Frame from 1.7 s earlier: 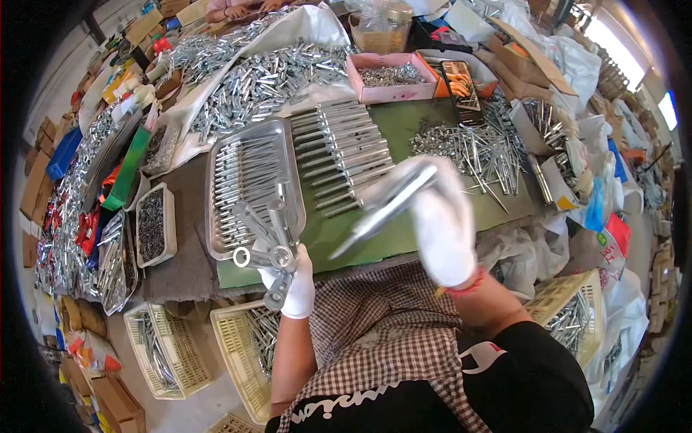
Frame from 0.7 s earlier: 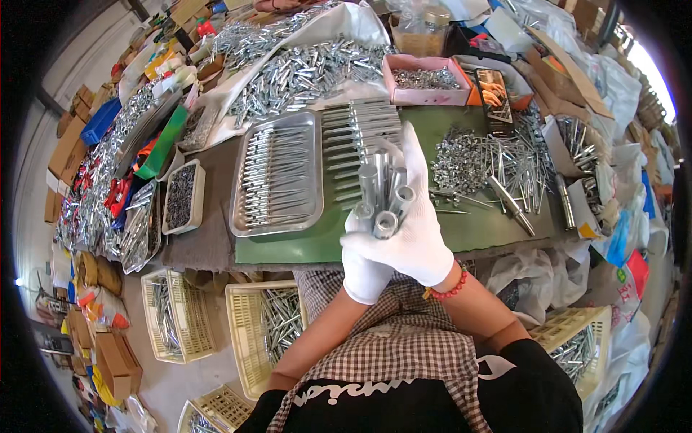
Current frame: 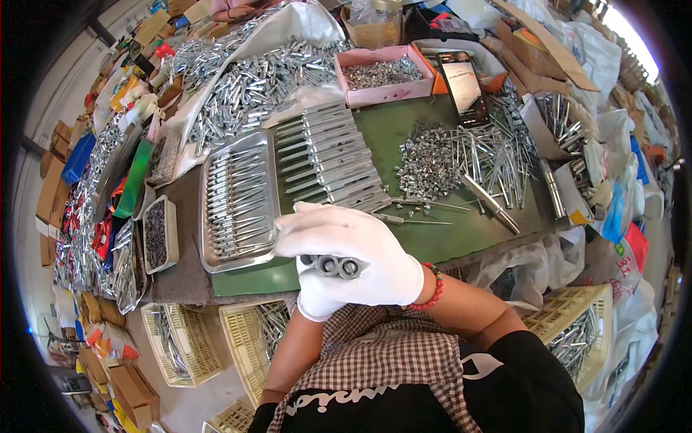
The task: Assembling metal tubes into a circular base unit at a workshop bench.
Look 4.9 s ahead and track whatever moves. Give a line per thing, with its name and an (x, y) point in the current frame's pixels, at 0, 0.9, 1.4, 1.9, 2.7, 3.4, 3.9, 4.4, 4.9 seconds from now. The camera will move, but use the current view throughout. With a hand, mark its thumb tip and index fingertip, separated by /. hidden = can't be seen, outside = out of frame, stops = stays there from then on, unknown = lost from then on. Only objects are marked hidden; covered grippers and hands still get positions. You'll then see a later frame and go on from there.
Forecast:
bunch of silver metal tubes: (330, 265) (343, 114) (333, 120) (327, 112) (324, 107) (325, 105) (325, 96) (318, 100) (316, 100)
left hand: (356, 258)/(330, 221) (332, 125)/(343, 104) (334, 135)/(333, 105) (363, 148)/(340, 103) (327, 131)/(318, 124) (321, 104)/(322, 98) (321, 105)/(319, 96) (320, 123)/(319, 112) (298, 117)/(306, 108)
right hand: (310, 279)/(285, 246) (372, 75)/(345, 82) (350, 105)/(343, 101) (361, 93)/(345, 98) (371, 87)/(349, 95) (362, 93)/(348, 104) (358, 106)/(349, 105) (351, 114)/(348, 101) (409, 161)/(397, 152)

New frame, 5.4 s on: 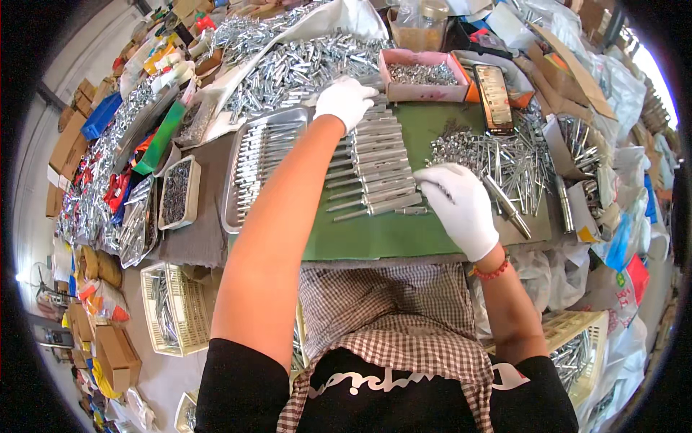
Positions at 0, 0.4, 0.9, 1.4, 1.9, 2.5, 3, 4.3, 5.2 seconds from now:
bunch of silver metal tubes: (365, 87) (363, 86) (362, 86) (362, 83) (366, 92) (347, 92) stops
silver tube with narrow stem: (505, 206) (505, 206) (505, 206) (505, 206) (505, 206) (505, 206) (505, 206) (498, 197) (214, 308)
thin plunger rod with metal sleeve: (417, 210) (417, 210) (417, 210) (417, 210) (417, 210) (426, 211) (430, 226) (448, 229) (445, 219)
left hand: (368, 100)/(370, 94) (366, 97)/(362, 84) (357, 99)/(368, 90) (353, 82)/(355, 76) (361, 83)/(361, 80) (393, 172)/(392, 163) (417, 230)/(416, 224) (436, 233)/(431, 231) (226, 308)/(224, 292)
right hand: (427, 186)/(422, 176) (439, 181)/(433, 175) (426, 170)/(421, 164) (408, 144)/(408, 136) (428, 168)/(427, 158) (444, 214)/(444, 211) (445, 225)/(445, 221) (509, 211)/(517, 201) (244, 257)/(247, 254)

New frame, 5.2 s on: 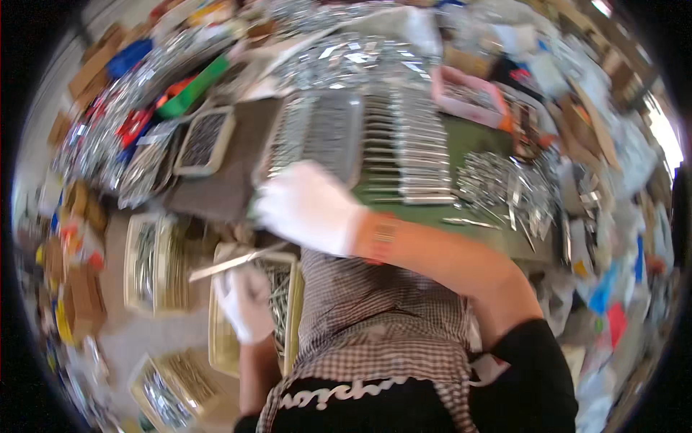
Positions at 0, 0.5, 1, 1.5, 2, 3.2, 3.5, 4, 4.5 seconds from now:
silver tube with narrow stem: (236, 262) (266, 306) (247, 280) (252, 282) (174, 262) (227, 170) (225, 172) (226, 171) (223, 184)
thin dark wire rod: hidden hidden hidden (343, 219) (338, 240) (223, 93) (197, 105) (196, 118) (197, 158)
left hand: (242, 268)/(241, 251) (268, 315)/(259, 292) (260, 284)/(246, 258) (267, 265)/(258, 252) (172, 263)/(173, 235) (239, 177)/(232, 170) (239, 178)/(232, 170) (241, 176)/(233, 169) (228, 184)/(225, 177)
right hand: (277, 218)/(279, 216) (234, 191)/(235, 188) (236, 169)/(227, 154) (360, 198)/(351, 192) (343, 234)/(333, 231) (218, 108)/(223, 100) (196, 103)/(200, 99) (191, 101)/(197, 97) (181, 135)/(185, 136)

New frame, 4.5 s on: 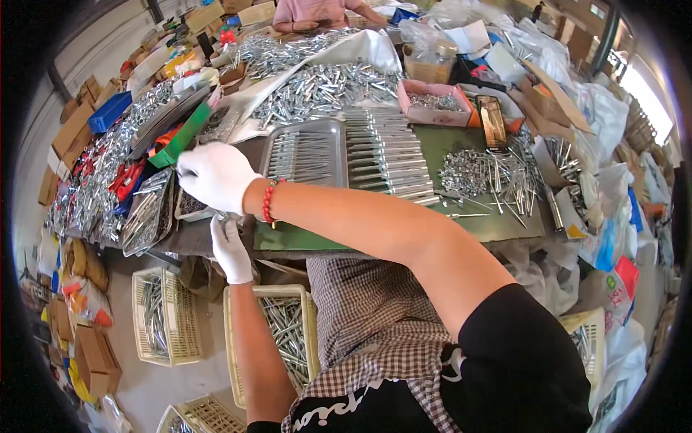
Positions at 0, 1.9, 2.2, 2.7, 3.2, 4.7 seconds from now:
silver tube with narrow stem: (224, 220) (228, 207) (227, 212) (224, 215) (201, 232) (319, 243)
thin dark wire rod: (200, 195) (211, 197) (206, 197) (188, 166) (262, 196) (442, 206)
left hand: (228, 220)/(224, 215) (234, 215)/(230, 208) (238, 214)/(230, 206) (226, 216)/(227, 207) (190, 230)/(192, 211) (323, 257)/(329, 248)
right hand: (183, 174)/(186, 175) (200, 187)/(204, 183) (199, 186)/(202, 183) (201, 166)/(199, 158) (272, 178)/(266, 176) (439, 221)/(433, 211)

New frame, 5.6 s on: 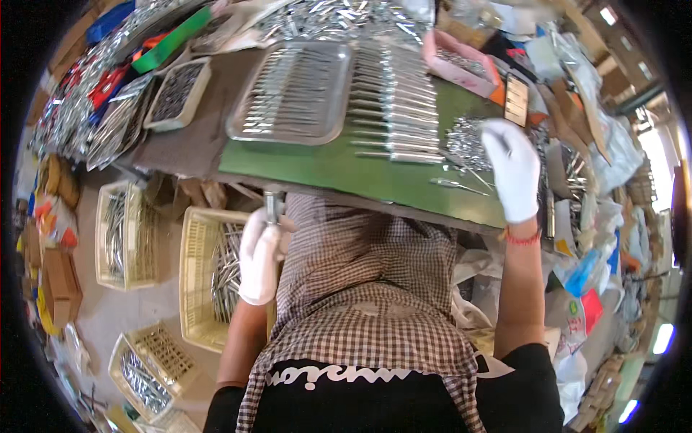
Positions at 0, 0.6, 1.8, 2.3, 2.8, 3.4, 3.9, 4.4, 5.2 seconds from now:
silver tube with narrow stem: (272, 214) (395, 220) (420, 224) (428, 219) (428, 221) (466, 194) (411, 63) (410, 68) hidden
thin plunger rod with metal sleeve: (457, 186) (441, 198) (465, 209) (468, 200) (456, 213) hidden hidden hidden hidden
left hand: (275, 231)/(282, 214) (389, 235)/(393, 217) (414, 240)/(416, 219) (410, 242)/(409, 221) (407, 241)/(410, 221) (392, 187)/(397, 161) (384, 171)/(391, 162) (378, 168)/(386, 158) (381, 259)/(387, 240)
right hand: (479, 138)/(476, 128) (444, 205)/(444, 193) (457, 218)/(461, 201) (454, 216)/(459, 198) (435, 231)/(440, 207) (450, 203)/(460, 182) (445, 69)/(442, 65) (430, 78)/(429, 67) (509, 402)/(506, 405)

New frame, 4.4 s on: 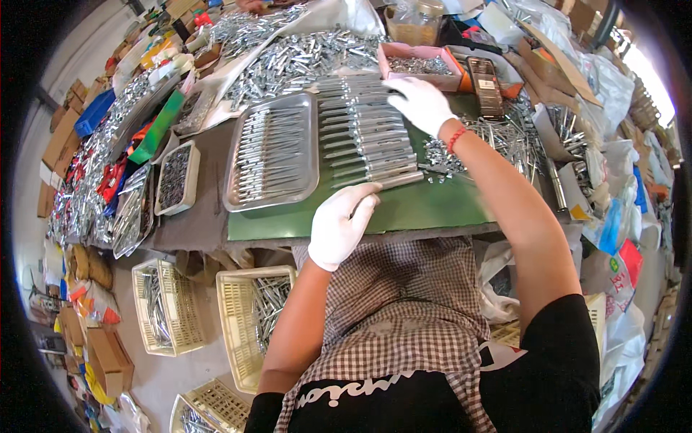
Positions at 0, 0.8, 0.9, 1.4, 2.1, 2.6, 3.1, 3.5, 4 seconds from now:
handful of silver stemmed tubes: hidden hidden hidden hidden hidden (531, 241) (471, 289) (459, 270) (448, 289)
left hand: (369, 198)/(374, 187) (403, 277)/(404, 257) (420, 273)/(421, 254) (415, 270)/(425, 254) (486, 292)/(492, 282) (503, 325)/(515, 298) (486, 301)/(482, 304) (461, 261)/(468, 249) (457, 281)/(465, 270)
right hand: (393, 96)/(390, 85) (570, 374)/(568, 377) (565, 364)/(564, 370) (568, 332)/(570, 344) (591, 337)/(592, 334) (536, 248)/(531, 252) (588, 261)/(585, 265) (475, 297)/(476, 292) (545, 271)/(551, 254)

